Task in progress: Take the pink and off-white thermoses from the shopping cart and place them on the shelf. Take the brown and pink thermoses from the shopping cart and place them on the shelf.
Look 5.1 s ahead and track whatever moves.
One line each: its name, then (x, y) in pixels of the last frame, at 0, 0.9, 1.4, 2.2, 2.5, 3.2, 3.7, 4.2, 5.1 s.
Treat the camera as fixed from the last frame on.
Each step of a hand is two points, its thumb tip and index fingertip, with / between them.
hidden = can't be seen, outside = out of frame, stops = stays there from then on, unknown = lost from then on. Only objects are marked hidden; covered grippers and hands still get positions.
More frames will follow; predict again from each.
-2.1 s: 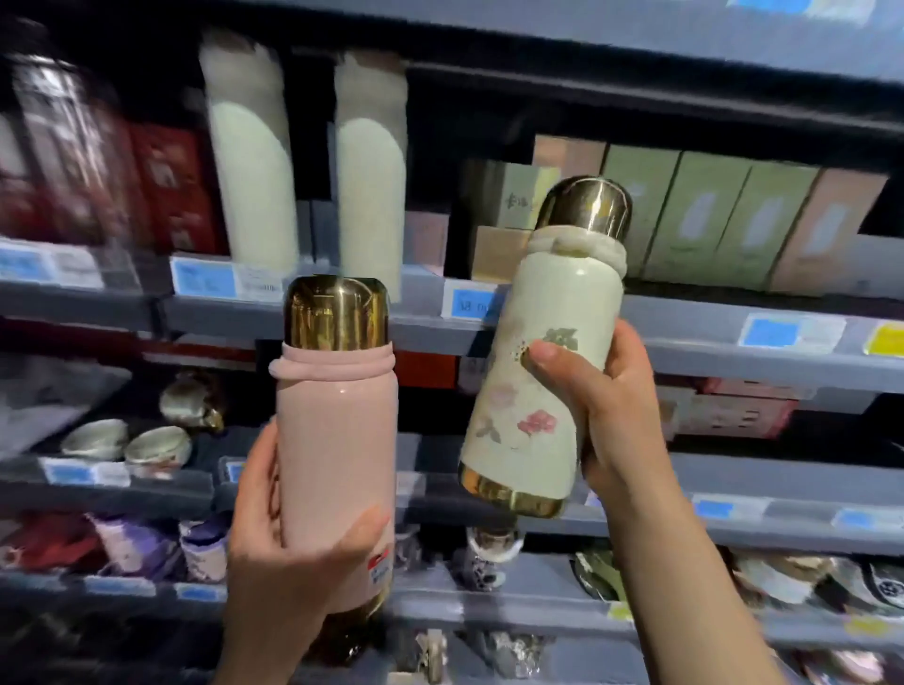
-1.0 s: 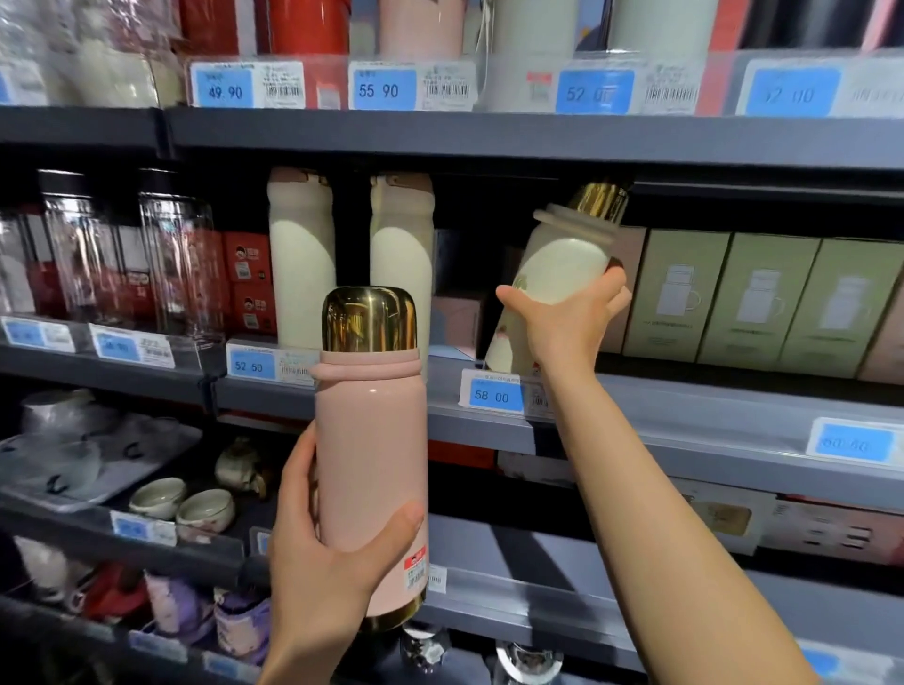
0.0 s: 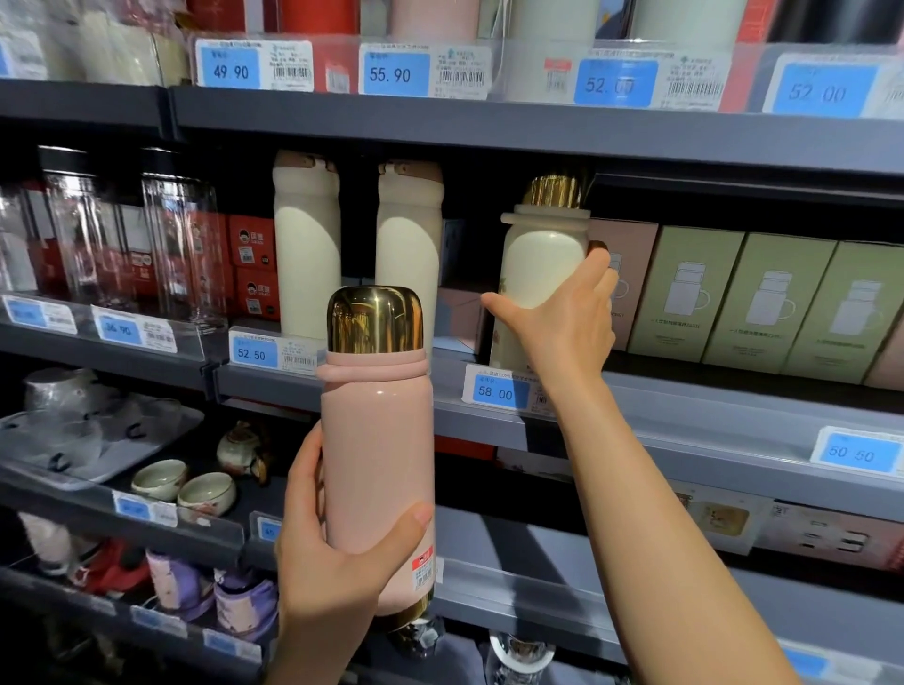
pink thermos with gold cap: (377, 455) (687, 394) outside (842, 319) (726, 314) (679, 306) (680, 302) (680, 302) hidden
left hand: (435, 529)/(333, 427) (710, 521)/(635, 355) (869, 529)/(874, 364) (585, 423)/(564, 372) (584, 423)/(566, 373) (587, 423)/(570, 370) (576, 430)/(574, 373) outside outside
right hand: (486, 291)/(586, 249) (660, 443)/(663, 373) (819, 425)/(897, 405) (782, 286)/(856, 338) (681, 293)/(766, 300) (624, 313)/(718, 278) (658, 381)/(769, 321) outside outside

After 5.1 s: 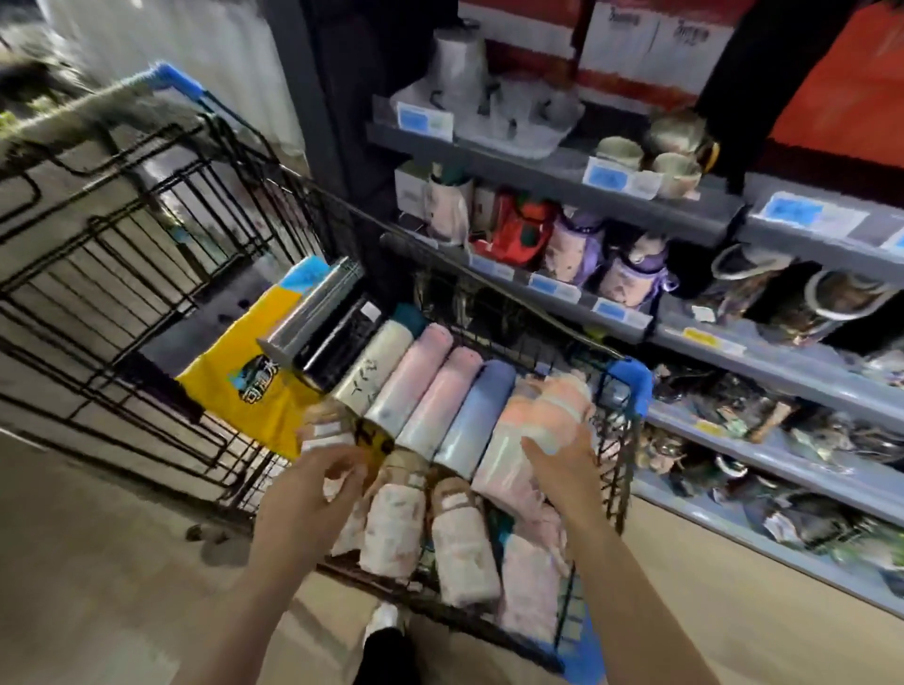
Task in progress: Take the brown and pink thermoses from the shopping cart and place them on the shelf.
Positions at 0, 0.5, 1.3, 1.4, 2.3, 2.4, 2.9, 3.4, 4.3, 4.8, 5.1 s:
pink and mint ribbed thermos: (544, 438) (546, 424) (487, 428) (475, 435) (481, 420) (495, 428) (785, 658) outside outside outside outside
tall leaf-print thermos with brown lid: (332, 466) (319, 442) (326, 454) (325, 459) (317, 396) (335, 390) (567, 499) outside outside outside outside
left hand: (358, 477)/(362, 464) (350, 459)/(351, 438) (372, 470)/(294, 438) (373, 467)/(292, 448) (361, 419)/(300, 365) (382, 429)/(321, 357) (631, 581)/(550, 422) outside outside outside outside
right hand: (524, 435)/(582, 422) (496, 423)/(579, 412) (443, 430)/(523, 392) (425, 439)/(507, 398) (433, 425)/(520, 376) (446, 433)/(537, 384) (702, 654)/(898, 642) outside unknown

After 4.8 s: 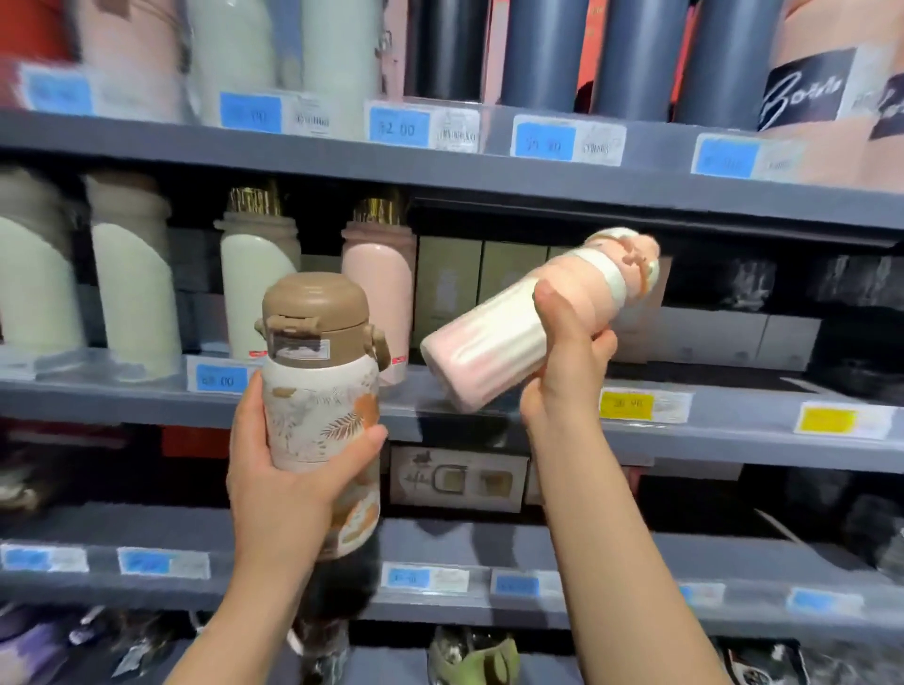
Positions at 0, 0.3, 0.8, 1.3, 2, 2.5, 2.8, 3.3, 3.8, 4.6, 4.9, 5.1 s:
pink and mint ribbed thermos: (540, 319) (559, 298) (503, 298) (503, 298) (498, 300) (498, 300) (498, 300) (498, 300) (498, 300) (498, 300) (498, 300) hidden
tall leaf-print thermos with brown lid: (323, 412) (367, 418) (373, 406) (384, 394) (644, 380) (760, 357) (754, 321) (627, 312) (622, 317) (650, 321) hidden hidden
left hand: (399, 437)/(303, 361) (427, 439)/(332, 364) (432, 422)/(349, 360) (434, 417)/(360, 352) (671, 466)/(604, 327) (704, 439)/(682, 318) (550, 417)/(538, 370) (562, 422)/(532, 377) (561, 423)/(532, 377) (462, 558)/(459, 528) outside unknown
right hand: (531, 295)/(576, 310) (536, 273)/(601, 295) (471, 306)/(531, 271) (478, 316)/(521, 273) (636, 425)/(641, 367) (695, 362)/(765, 351) (722, 301)/(752, 332) (590, 321)/(638, 297) (585, 332)/(635, 301) (521, 499)/(529, 486) outside outside

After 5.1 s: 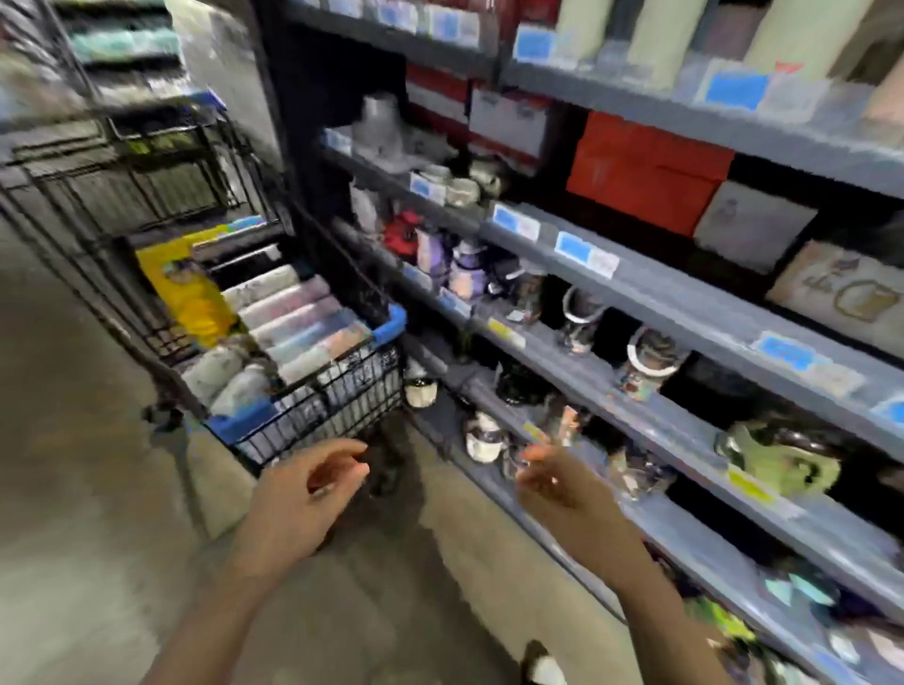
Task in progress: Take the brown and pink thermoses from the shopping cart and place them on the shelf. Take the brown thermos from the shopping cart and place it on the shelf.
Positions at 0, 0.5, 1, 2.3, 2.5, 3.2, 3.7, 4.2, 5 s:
short patterned thermos with brown lid: (243, 391) (243, 391) (243, 391) (247, 342) (260, 320) (261, 348) (257, 334) (344, 410) outside
short leaf-print thermos with brown lid: (212, 371) (212, 371) (212, 371) (217, 373) (244, 383) (253, 412) (248, 352) (313, 374) (845, 425)
left hand: (371, 474)/(382, 449) (193, 461)/(194, 445) (187, 339)/(191, 334) (174, 346)/(192, 328) (224, 352)/(243, 326) (225, 398)/(268, 360) (202, 335)/(247, 291) (251, 374)/(291, 284) (896, 509)/outside
right hand: (507, 490)/(516, 469) (313, 436)/(321, 417) (270, 329)/(284, 317) (219, 341)/(285, 311) (237, 318)/(295, 287) (233, 335)/(306, 323) (224, 325)/(301, 308) (300, 395)/(403, 381) unknown

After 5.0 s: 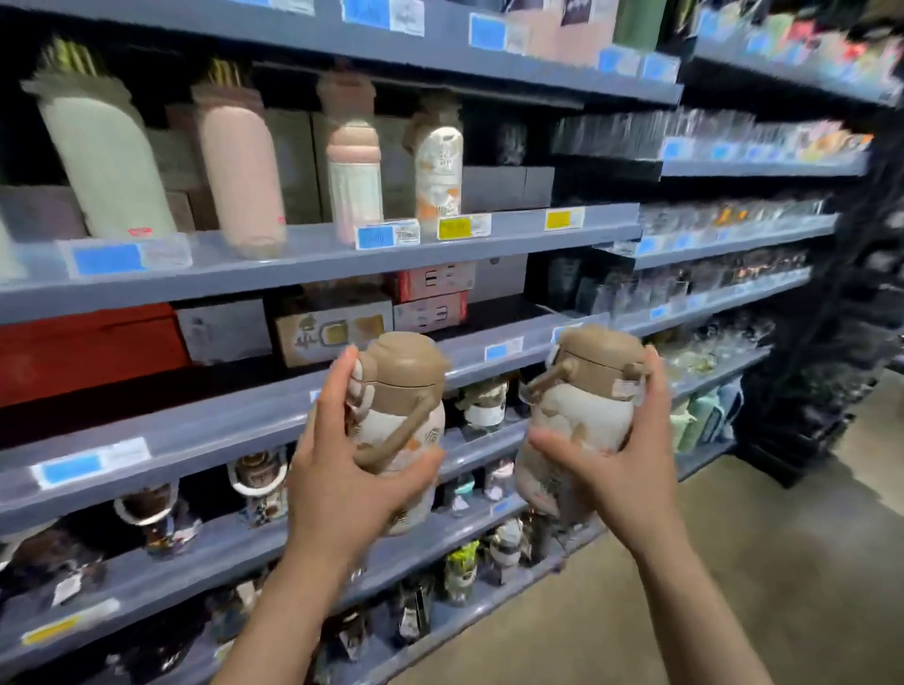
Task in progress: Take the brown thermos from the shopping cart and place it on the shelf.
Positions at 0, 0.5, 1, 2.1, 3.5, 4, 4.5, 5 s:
short patterned thermos with brown lid: (582, 421) (554, 208) (547, 143) (492, 184) stops
short leaf-print thermos with brown lid: (397, 428) (429, 290) (457, 255) (461, 260) (517, 197) (510, 198) (506, 207) (506, 207)
left hand: (449, 457)/(359, 356) (475, 295)/(436, 210) (528, 248)/(478, 178) (533, 240)/(478, 174) (477, 250)/(468, 219) (476, 249)/(467, 219) (479, 253)/(468, 218) (409, 407)/(394, 405)
right hand: (531, 438)/(635, 340) (523, 222)/(593, 170) (516, 153)/(574, 124) (541, 223)/(546, 167) (521, 169)/(559, 135) (516, 178)/(553, 138) (556, 185)/(575, 152) (441, 339)/(444, 334)

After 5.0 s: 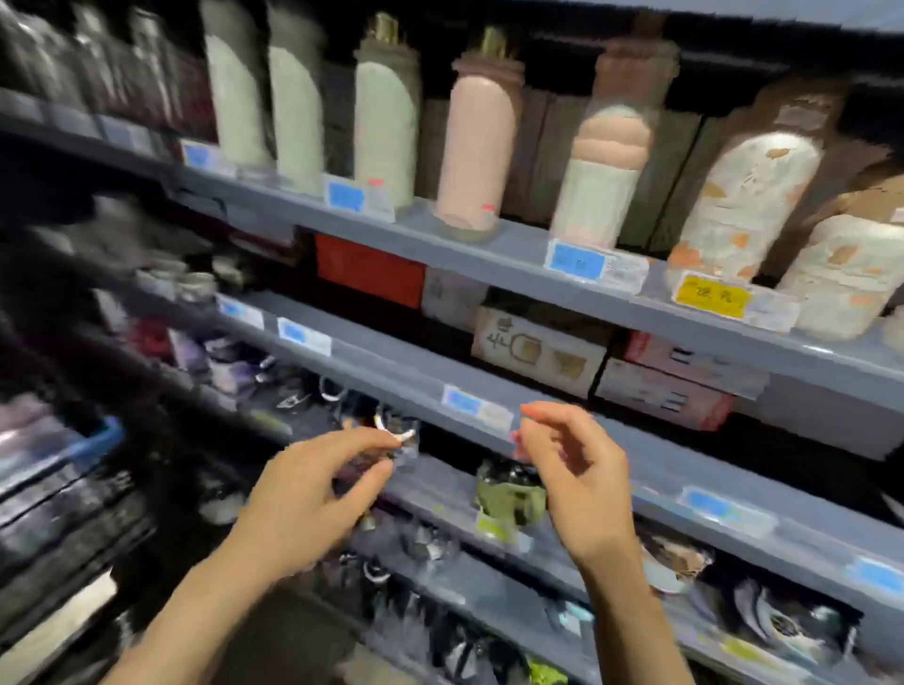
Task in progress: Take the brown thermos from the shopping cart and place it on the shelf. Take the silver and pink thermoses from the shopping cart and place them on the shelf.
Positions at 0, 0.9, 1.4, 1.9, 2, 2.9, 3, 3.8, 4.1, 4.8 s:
left hand: (395, 470)/(405, 455) outside outside outside outside outside outside outside outside outside
right hand: (513, 425)/(512, 421) outside outside outside outside outside outside outside outside outside

